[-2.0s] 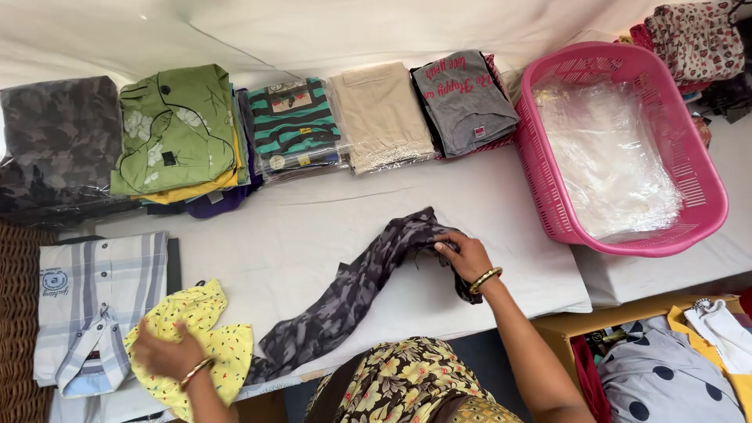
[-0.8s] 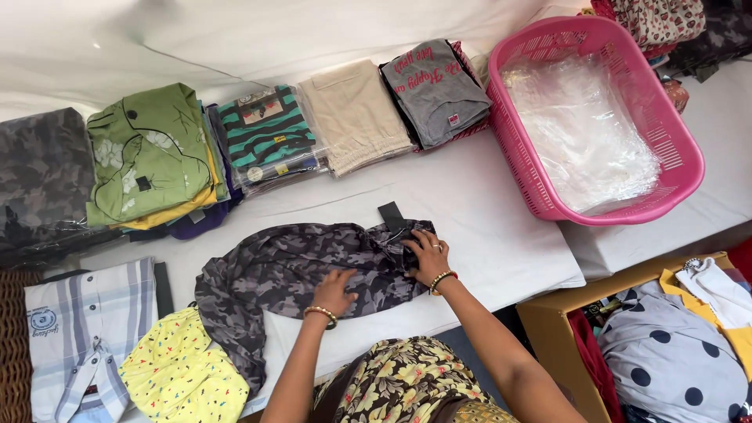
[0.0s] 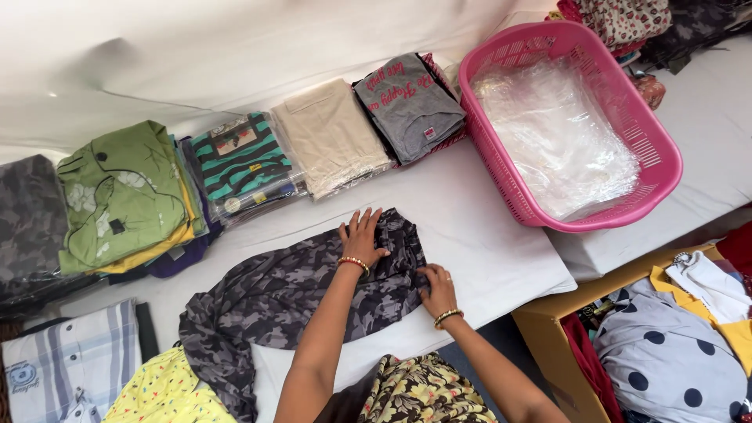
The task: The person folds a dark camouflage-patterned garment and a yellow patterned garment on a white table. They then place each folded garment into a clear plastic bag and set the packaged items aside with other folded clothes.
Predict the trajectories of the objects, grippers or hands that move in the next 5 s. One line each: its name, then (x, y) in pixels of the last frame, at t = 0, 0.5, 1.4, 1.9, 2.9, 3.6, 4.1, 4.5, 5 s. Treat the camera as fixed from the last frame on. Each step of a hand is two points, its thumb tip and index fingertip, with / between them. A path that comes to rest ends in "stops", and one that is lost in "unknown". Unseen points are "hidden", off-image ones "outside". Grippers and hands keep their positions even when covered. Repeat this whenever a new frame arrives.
dark camouflage pants: (303, 291) (290, 279) (284, 271) (292, 275) (275, 297) (316, 267) (340, 232) (307, 278) (316, 281)
left hand: (387, 251)/(382, 209) (357, 189)/(355, 177) (357, 188)/(352, 179) (377, 219)/(375, 208) (380, 219)/(357, 200) (338, 278)/(336, 260) (250, 281)/(253, 270) (187, 307)/(192, 300) (236, 285)/(232, 292)
right hand: (422, 291)/(419, 270) (421, 283)/(414, 265) (392, 257)/(388, 236) (422, 272)/(406, 259) (377, 201)/(377, 197) (410, 138)/(412, 127) (479, 90)/(477, 85) (419, 174)/(426, 179) (401, 215)/(413, 189)

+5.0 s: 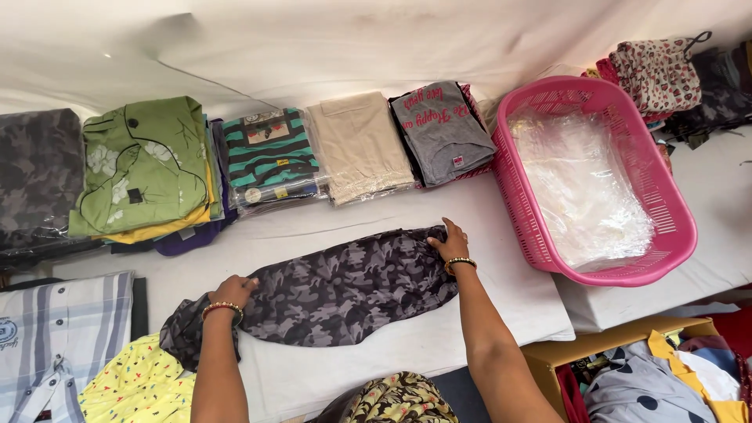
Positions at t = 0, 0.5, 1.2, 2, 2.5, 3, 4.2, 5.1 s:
dark camouflage pants: (335, 291) (338, 285) (349, 239) (360, 245) (324, 248) (326, 252) (339, 248) (334, 252)
left hand: (258, 281)/(251, 287) (244, 281)/(237, 283) (254, 295)/(263, 280) (237, 299)/(255, 302) (114, 280)/(107, 281) (146, 313)/(149, 295) (154, 258)/(146, 260) (156, 277)/(150, 281)
right hand: (429, 241)/(444, 217) (431, 238)/(438, 216) (483, 244)/(479, 234) (334, 322)/(320, 289) (335, 321)/(319, 282) (335, 324)/(319, 284) stops

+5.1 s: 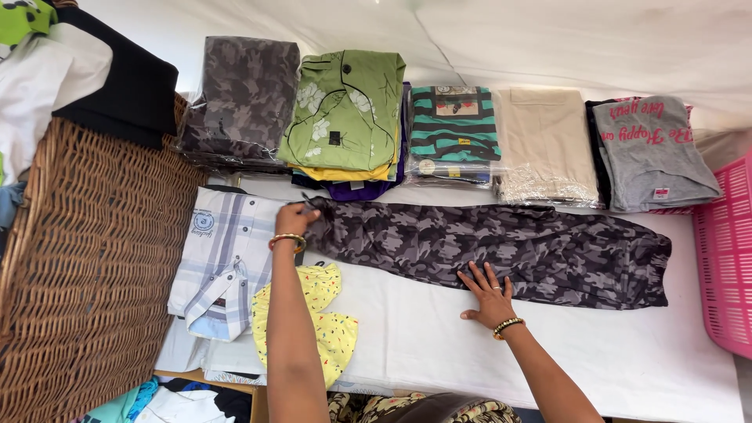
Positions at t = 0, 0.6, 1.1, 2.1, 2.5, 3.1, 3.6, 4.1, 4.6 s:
dark camouflage pants: (488, 249) (506, 246) (468, 246) (455, 241) (439, 246) (452, 248) (452, 251) (452, 249) (462, 253)
left hand: (318, 214)/(310, 215) (398, 216)/(386, 219) (299, 223)/(288, 210) (501, 280)/(507, 268) (481, 281)/(505, 273) (467, 275)/(468, 268) (516, 218)/(521, 210) (522, 212)/(518, 209) (416, 228)/(400, 207)
right hand: (460, 320)/(458, 273) (461, 294)/(462, 275) (605, 304)/(614, 295) (657, 278)/(656, 286) (642, 286)/(646, 292) (645, 297)/(673, 287) (526, 278)/(532, 248) (548, 269)/(556, 244) (547, 269)/(554, 244)

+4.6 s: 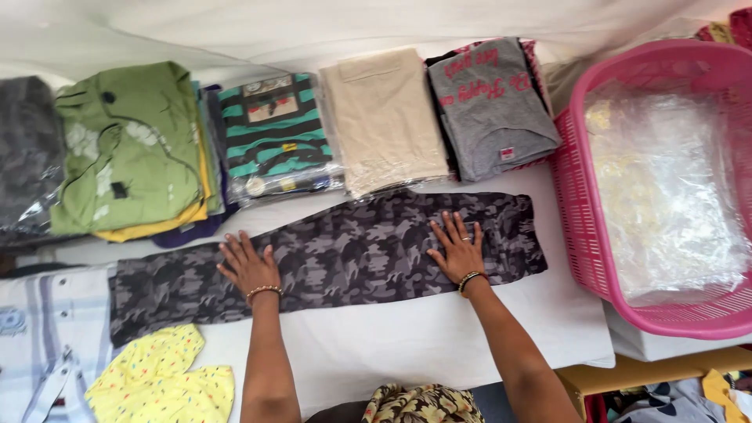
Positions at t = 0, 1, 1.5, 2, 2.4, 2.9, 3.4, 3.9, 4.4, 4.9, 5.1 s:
dark camouflage pants: (335, 258) (334, 261) (337, 264) (355, 260) (376, 253) (378, 260) (388, 246) (411, 245) (417, 251) (416, 250) (402, 257)
left hand: (279, 244)/(254, 225) (135, 311)/(120, 328) (128, 324)/(114, 328) (189, 285)/(171, 269) (314, 320)/(302, 297) (324, 300)/(318, 281) (301, 306)/(289, 306) (328, 330)/(319, 304) (315, 294)/(303, 282) (314, 286)/(306, 266) (302, 297)/(299, 271)
right hand: (427, 252)/(430, 223) (386, 273)/(392, 249) (385, 275)/(392, 250) (376, 279)/(384, 251) (323, 275)/(331, 250) (285, 275)/(292, 237) (347, 263)/(352, 245) (422, 253)/(430, 240) (446, 249)/(447, 240) (411, 268)/(410, 248) (389, 281)/(387, 261)

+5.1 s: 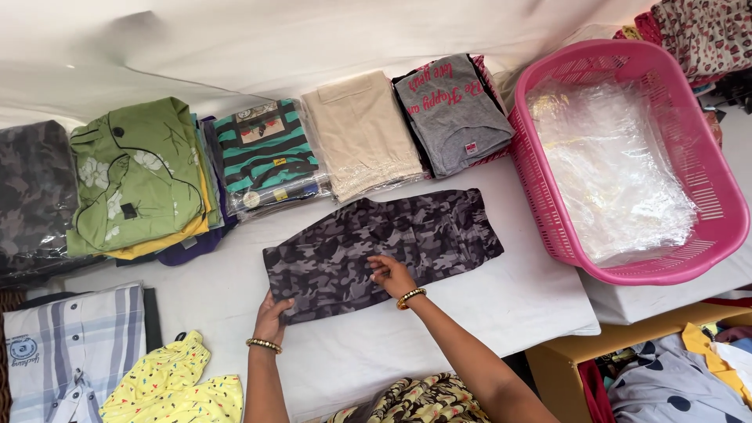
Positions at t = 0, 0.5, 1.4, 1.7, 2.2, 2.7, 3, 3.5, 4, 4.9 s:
dark camouflage pants: (382, 253) (431, 235) (424, 223) (374, 252) (369, 257) (368, 256) (384, 255) (383, 253) (381, 258) (358, 260)
clear plastic bag: hidden hidden hidden hidden hidden hidden hidden (609, 171) (505, 153) (311, 290)
left hand: (293, 299)/(288, 277) (470, 251)/(453, 232) (361, 259)/(370, 257) (308, 272)/(338, 264) (357, 294)/(347, 279) (348, 295)/(345, 295) (360, 297)/(358, 295) (350, 283)/(353, 299) (348, 284)/(341, 299) (267, 314)/(256, 294)
right hand: (373, 276)/(369, 259) (460, 230)/(472, 228) (437, 227)/(438, 203) (398, 301)/(376, 287) (400, 279)/(415, 258) (394, 284)/(411, 267) (453, 251)/(457, 230) (568, 196)/(572, 176) (555, 196)/(541, 202) (358, 249)/(350, 260)

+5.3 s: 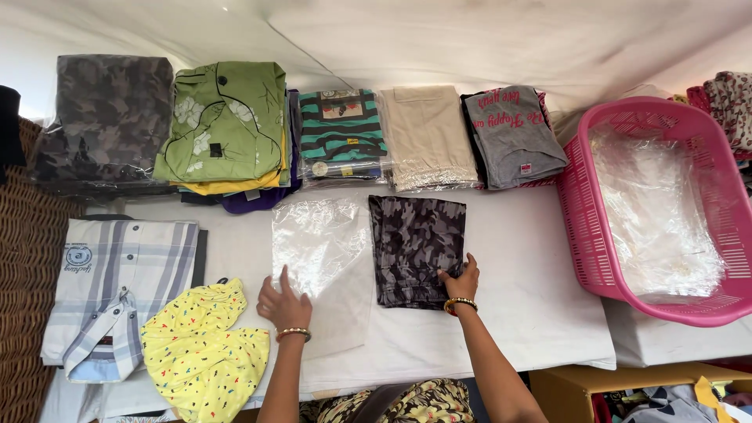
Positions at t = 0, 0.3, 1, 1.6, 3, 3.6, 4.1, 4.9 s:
dark camouflage pants: (417, 251) (416, 253) (454, 263) (454, 259) (482, 262) (452, 261) (444, 266) (453, 279)
clear plastic bag: (321, 273) (324, 286) (341, 290) (341, 290) (370, 261) (367, 268) (368, 271) (364, 266)
left hand: (304, 296)/(284, 267) (376, 313)/(372, 278) (450, 313)/(428, 295) (461, 307)/(458, 292) (390, 255)/(390, 252) (345, 330)/(342, 316) (400, 338)/(400, 314) (399, 308)/(396, 306)
right hand: (439, 271)/(469, 253) (437, 275)/(448, 261) (491, 288)/(480, 264) (460, 296)/(463, 265) (513, 295)/(510, 268) (480, 283)/(475, 260) (474, 284)/(464, 263) (485, 299)/(472, 279)

